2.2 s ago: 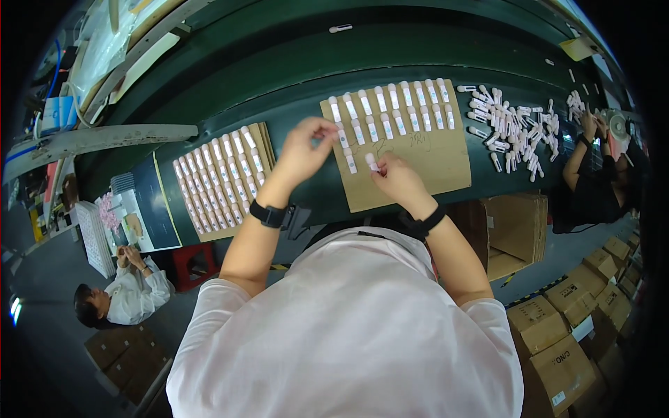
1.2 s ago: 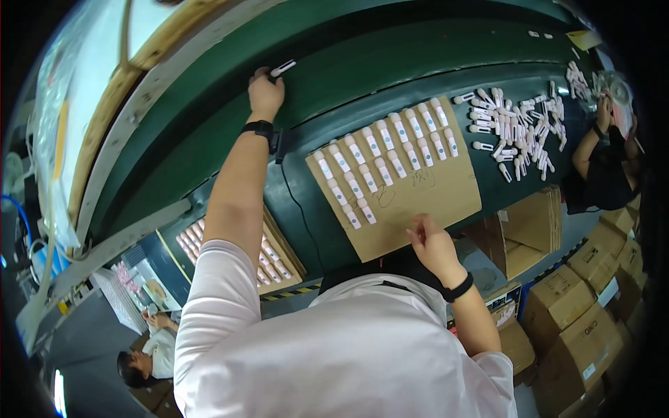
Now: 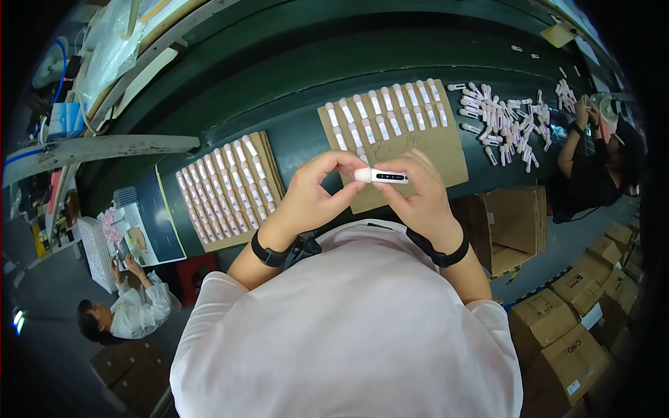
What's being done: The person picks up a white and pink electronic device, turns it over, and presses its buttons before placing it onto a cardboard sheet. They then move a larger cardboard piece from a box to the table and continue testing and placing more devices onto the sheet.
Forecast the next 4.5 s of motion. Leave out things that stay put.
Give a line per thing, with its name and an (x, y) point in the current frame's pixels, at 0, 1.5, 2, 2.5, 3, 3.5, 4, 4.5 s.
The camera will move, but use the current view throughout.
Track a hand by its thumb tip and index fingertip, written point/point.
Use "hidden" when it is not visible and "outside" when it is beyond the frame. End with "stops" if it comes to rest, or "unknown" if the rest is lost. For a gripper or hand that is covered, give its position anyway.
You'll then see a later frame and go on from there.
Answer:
white and pink device: (380, 176) (375, 153) stops
white and pink device: (490, 156) (490, 156) (490, 156) (489, 155) (479, 160) (498, 178) stops
left hand: (360, 185)/(361, 167) (325, 178)/(323, 173) (334, 177)/(332, 172) (362, 169)/(360, 163) (445, 172)/(443, 159) (457, 187)/(458, 172) (463, 188)/(462, 173) (458, 188)/(453, 175)
right hand: (380, 183)/(382, 168) (373, 160)/(381, 157) (385, 157)/(391, 150) (486, 160)/(491, 156) (471, 169)/(470, 160) (476, 181)/(478, 168) stops

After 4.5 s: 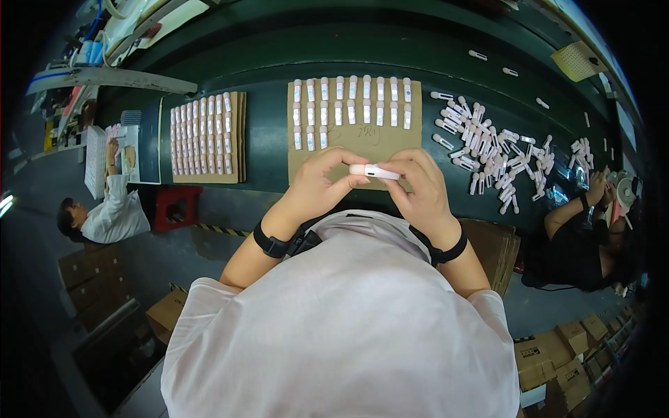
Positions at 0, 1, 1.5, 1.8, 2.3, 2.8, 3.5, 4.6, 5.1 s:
white and pink device: (374, 171) (312, 150) (337, 136) stops
white and pink device: (478, 55) (478, 55) (478, 55) (478, 55) (478, 55) (478, 55) (405, 38) (280, 168) (290, 173)
white and pink device: (510, 72) (510, 72) (510, 72) (510, 72) (510, 72) (464, 51) (426, 31) (204, 185) (229, 202)
left hand: (363, 181)/(362, 166) (304, 156)/(308, 145) (276, 155)/(278, 147) (281, 152)/(283, 144) (306, 143)/(307, 136) (304, 167)/(301, 161) (328, 146)/(326, 136) (306, 175)/(307, 158) (305, 174)/(309, 158)
right hand: (386, 176)/(384, 162) (334, 164)/(338, 164) (350, 148)/(361, 146) (361, 149)/(373, 144) (475, 110)/(479, 99) (466, 65)/(463, 54) (415, 59)/(416, 53) (324, 180)/(327, 165) (333, 182)/(335, 166)

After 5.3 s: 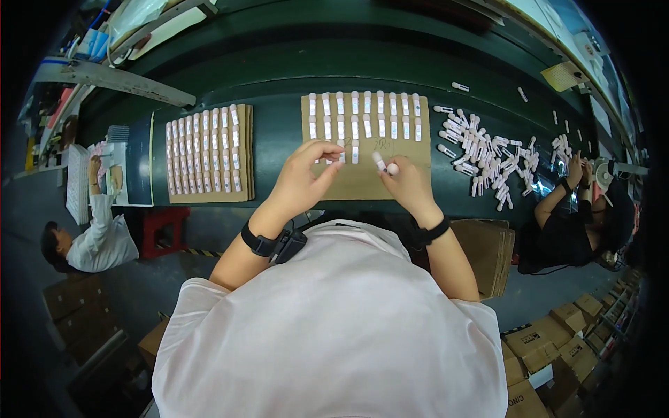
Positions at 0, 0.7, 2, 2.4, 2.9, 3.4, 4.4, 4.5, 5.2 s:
white and pink device: (379, 162) (371, 149) stops
white and pink device: (393, 168) (375, 152) (366, 165) (366, 166) (374, 159) (385, 150) stops
white and pink device: (460, 87) (460, 87) (460, 87) (460, 87) (460, 87) (460, 87) (386, 53) (385, 55) (452, 6)
left hand: (339, 167)/(341, 155) (304, 163)/(305, 157) (352, 181)/(356, 166) (352, 177)/(354, 164) (340, 172)/(343, 157) (311, 172)/(312, 162) (323, 169)/(322, 162) (322, 171)/(320, 164) (373, 142)/(372, 126)
right hand: (382, 175)/(389, 168) (370, 157)/(380, 155) (366, 181)/(370, 168) (369, 179)/(373, 167) (378, 172)/(381, 167) (382, 158)/(391, 156) (382, 79)/(386, 74) (380, 78)/(384, 72) (391, 146)/(389, 132)

